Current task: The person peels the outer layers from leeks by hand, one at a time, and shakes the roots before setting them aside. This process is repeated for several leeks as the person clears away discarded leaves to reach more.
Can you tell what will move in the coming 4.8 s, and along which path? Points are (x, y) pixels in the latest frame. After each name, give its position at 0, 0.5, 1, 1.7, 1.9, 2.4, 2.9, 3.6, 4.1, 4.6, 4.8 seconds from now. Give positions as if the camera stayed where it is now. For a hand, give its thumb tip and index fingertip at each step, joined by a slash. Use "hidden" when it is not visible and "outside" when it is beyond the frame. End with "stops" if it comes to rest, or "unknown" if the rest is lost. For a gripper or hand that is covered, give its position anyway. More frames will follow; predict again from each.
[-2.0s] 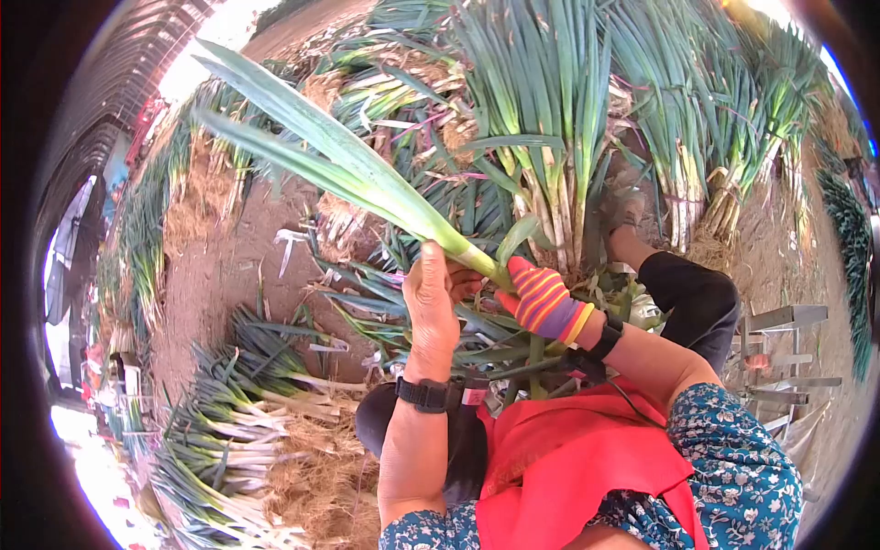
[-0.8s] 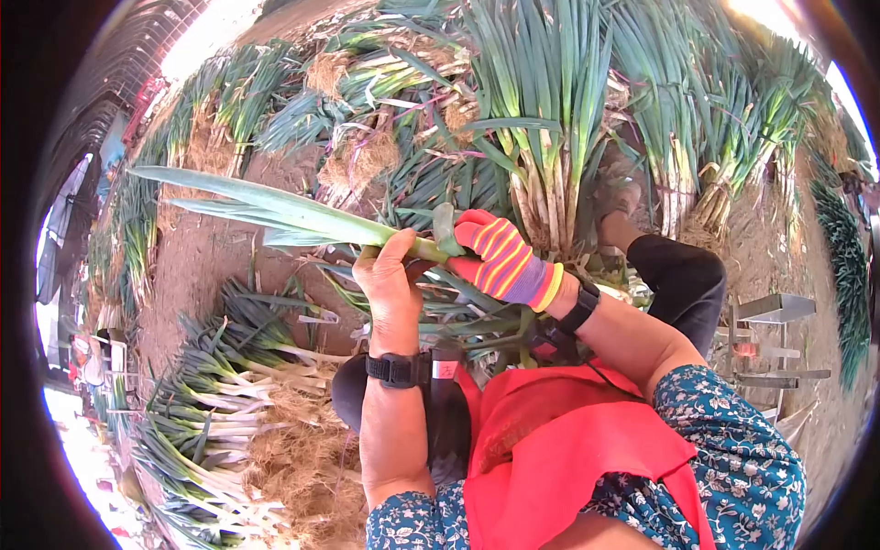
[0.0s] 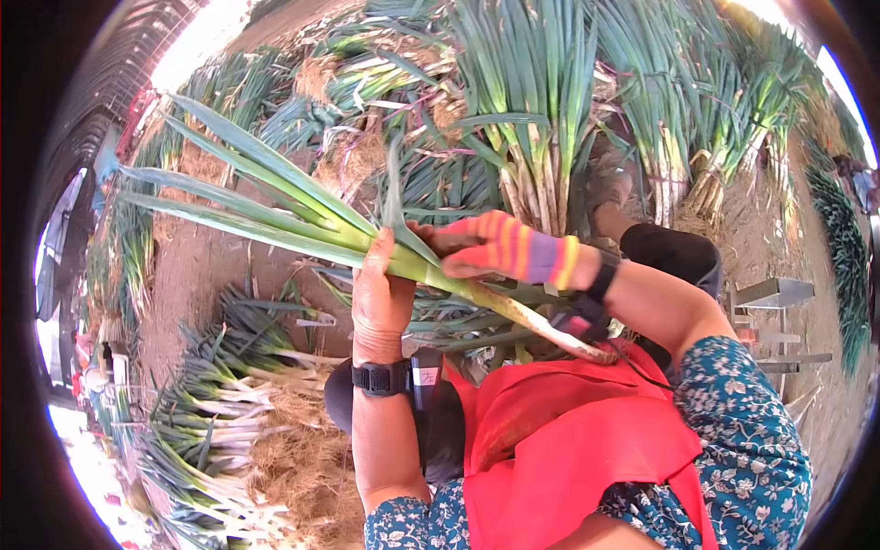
leek with long green leaves: (399, 261) (404, 252) (389, 262) (396, 271) (420, 282) (397, 268) (398, 261) (409, 250) (383, 249) (401, 261) (406, 263)
left hand: (386, 233)/(411, 224) (403, 231)/(394, 227) (372, 237)/(375, 239) (375, 248)/(388, 252) (397, 258)/(407, 259) (354, 258)/(367, 254) (424, 255)/(413, 247) (401, 243)/(399, 242) (365, 255)/(367, 252) (396, 252)/(396, 251) (398, 257)/(399, 256)
right hand: (452, 271)/(435, 245) (428, 271)/(422, 251) (580, 318)/(561, 350) (460, 318)/(451, 307) (500, 332)/(502, 326) (472, 280)/(460, 249) (470, 267)/(464, 248) (447, 254)/(440, 246) (531, 327)/(524, 318) (434, 242)/(431, 248) (462, 251)/(467, 245)

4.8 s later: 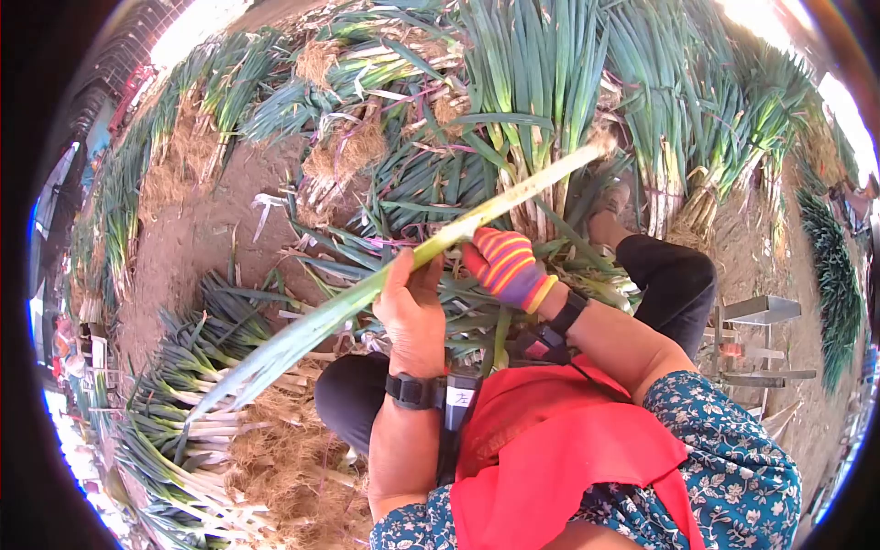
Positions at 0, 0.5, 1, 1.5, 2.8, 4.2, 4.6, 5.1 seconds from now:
leek with long green leaves: (410, 260) (397, 249) (409, 267) (330, 323) (381, 348) (427, 352) (429, 360) (405, 350)
left hand: (403, 253)/(402, 252) (388, 252)/(382, 246) (405, 272)/(406, 259) (294, 348)/(288, 329) (367, 366)/(378, 331) (437, 364)/(418, 345) (443, 372)/(428, 352) (398, 351)/(394, 330)
right hand: (468, 251)/(473, 245) (509, 311)/(495, 294) (463, 264)/(461, 252) (624, 219)/(634, 220) (530, 301)/(528, 276) (508, 327)/(499, 303) (530, 300)/(536, 292) (558, 300)/(555, 264)

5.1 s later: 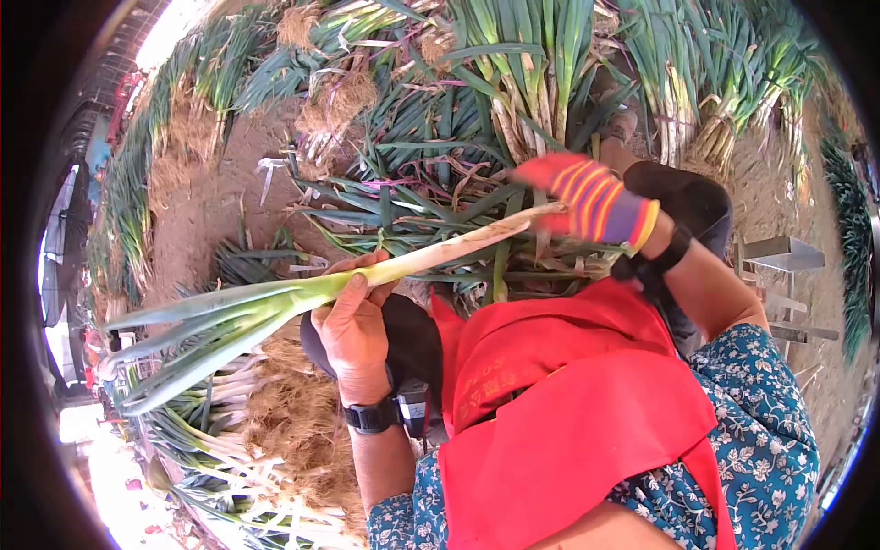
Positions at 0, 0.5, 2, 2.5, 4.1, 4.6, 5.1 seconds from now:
leek with long green leaves: (364, 278) (346, 245) (346, 240) (361, 267) (194, 407) hidden hidden
left hand: (357, 279)/(354, 259) (381, 254)/(368, 227) (344, 237)/(346, 226) (396, 251)/(390, 230) (188, 406)/(184, 392) (206, 369)/(201, 361) (469, 140)/(470, 137)
right hand: (534, 218)/(526, 177) (498, 258)/(497, 236) (544, 222)/(544, 210) (468, 228)/(451, 201) (547, 204)/(543, 182) (540, 184)/(542, 178) (555, 117)/(569, 119)

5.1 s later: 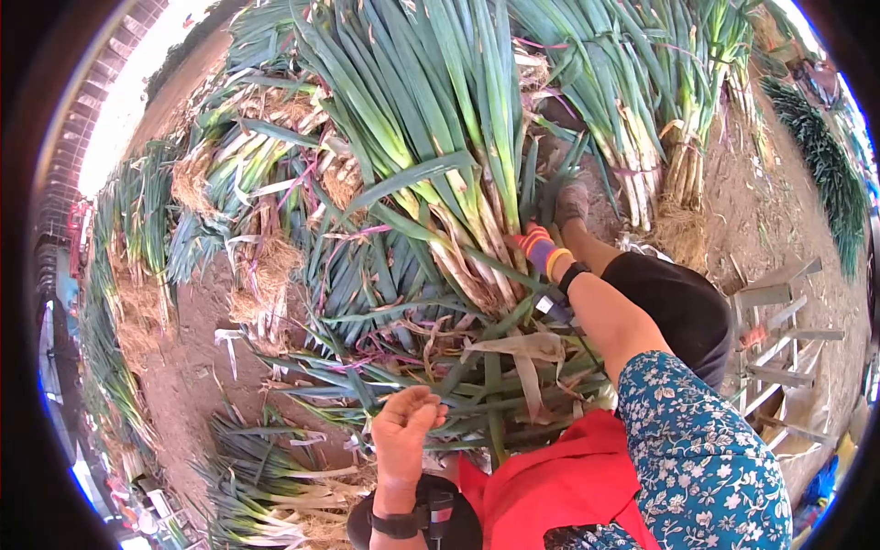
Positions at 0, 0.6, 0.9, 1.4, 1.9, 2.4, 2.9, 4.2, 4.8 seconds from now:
leek with one cut leaf: (506, 179) (419, 351) (338, 487) (313, 517) (316, 524) (321, 469) (330, 503) (319, 527) (355, 527)
left hand: (429, 406)/(427, 391) (377, 447)/(376, 375) (342, 490)/(323, 457) (282, 516)/(279, 500) (300, 543)/(293, 514) (360, 493)/(361, 489) (387, 501)/(384, 489) (280, 542)/(278, 529) (308, 470)/(319, 475)
right hand: (507, 237)/(522, 226) (491, 448)/(483, 437) (416, 501)/(392, 464) (471, 504)/(449, 471) (432, 500)/(413, 473) (420, 478)/(409, 449) (426, 511)/(398, 486) (553, 421)/(530, 377) outside

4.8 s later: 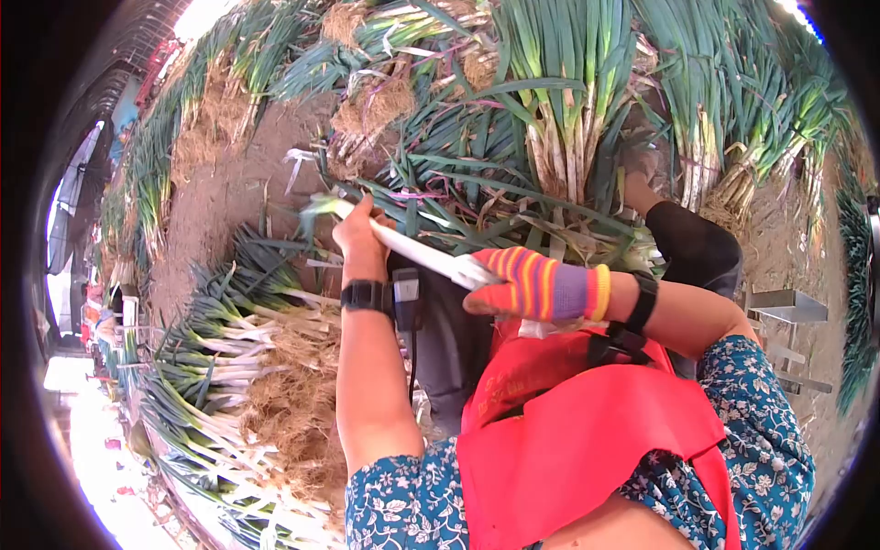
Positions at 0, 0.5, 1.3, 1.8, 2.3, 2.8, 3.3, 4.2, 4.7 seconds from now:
leek with one cut leaf: (385, 235) (400, 232) (180, 451) hidden hidden hidden hidden hidden hidden
thick leek with fanned leaves: hidden hidden hidden (555, 103) (562, 79) (531, 107) (465, 166) (422, 182) (386, 108)
loose green leek leaf: hidden hidden hidden hidden (497, 185) (528, 308) (528, 308) (528, 308) (523, 265)
left hand: (366, 194)/(370, 206) (388, 190)/(384, 199) (162, 434)/(153, 444) (503, 91)/(533, 105) (610, 7)/(714, 46) (533, 108)/(546, 109) (459, 180)/(450, 153) (410, 165)/(401, 152) (562, 281)/(555, 283)
right hand: (471, 306)/(474, 290) (589, 329)/(570, 315) (541, 271)/(535, 251) (567, 181)/(578, 171) (553, 156)/(558, 157) (593, 276)/(578, 241) (517, 195)/(520, 164) (528, 281)/(529, 258) (539, 194)/(552, 167)

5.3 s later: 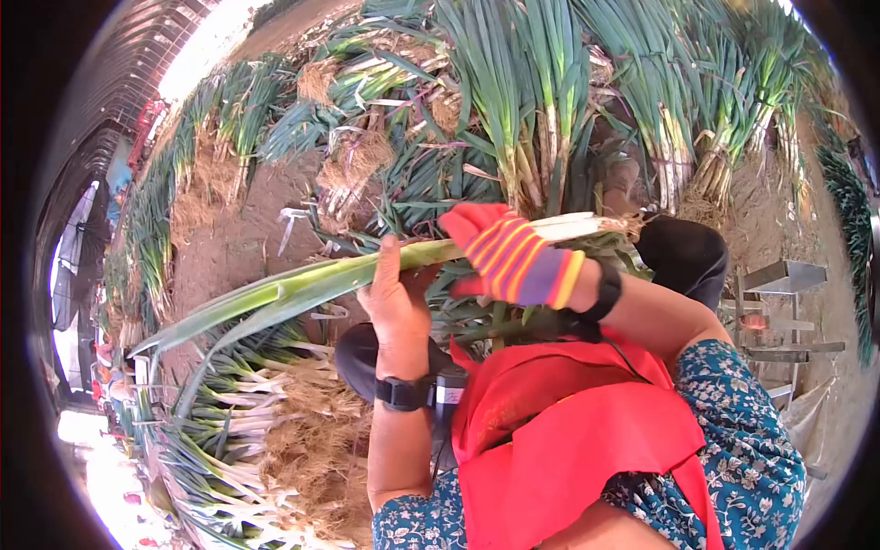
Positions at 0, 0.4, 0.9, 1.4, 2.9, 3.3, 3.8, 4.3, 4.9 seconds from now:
thick leek with fanned leaves: (399, 257) (406, 274) (344, 304) (366, 286) (348, 315) (368, 316) (370, 315) (383, 310) (363, 294)
left hand: (386, 243)/(392, 244) (408, 263)/(408, 257) (307, 309)/(315, 297) (359, 285)/(366, 272) (295, 308)/(308, 303) (307, 321)/(318, 313) (321, 302)/(326, 302) (348, 281)/(350, 283) (334, 271)/(335, 275)
right hand: (461, 280)/(454, 221) (460, 265)/(467, 253) (615, 211)/(621, 202) (459, 298)/(440, 251) (516, 293)/(514, 298) (599, 258)/(601, 242) (493, 303)/(490, 316) (545, 364)/(538, 359) (531, 327)/(516, 269)

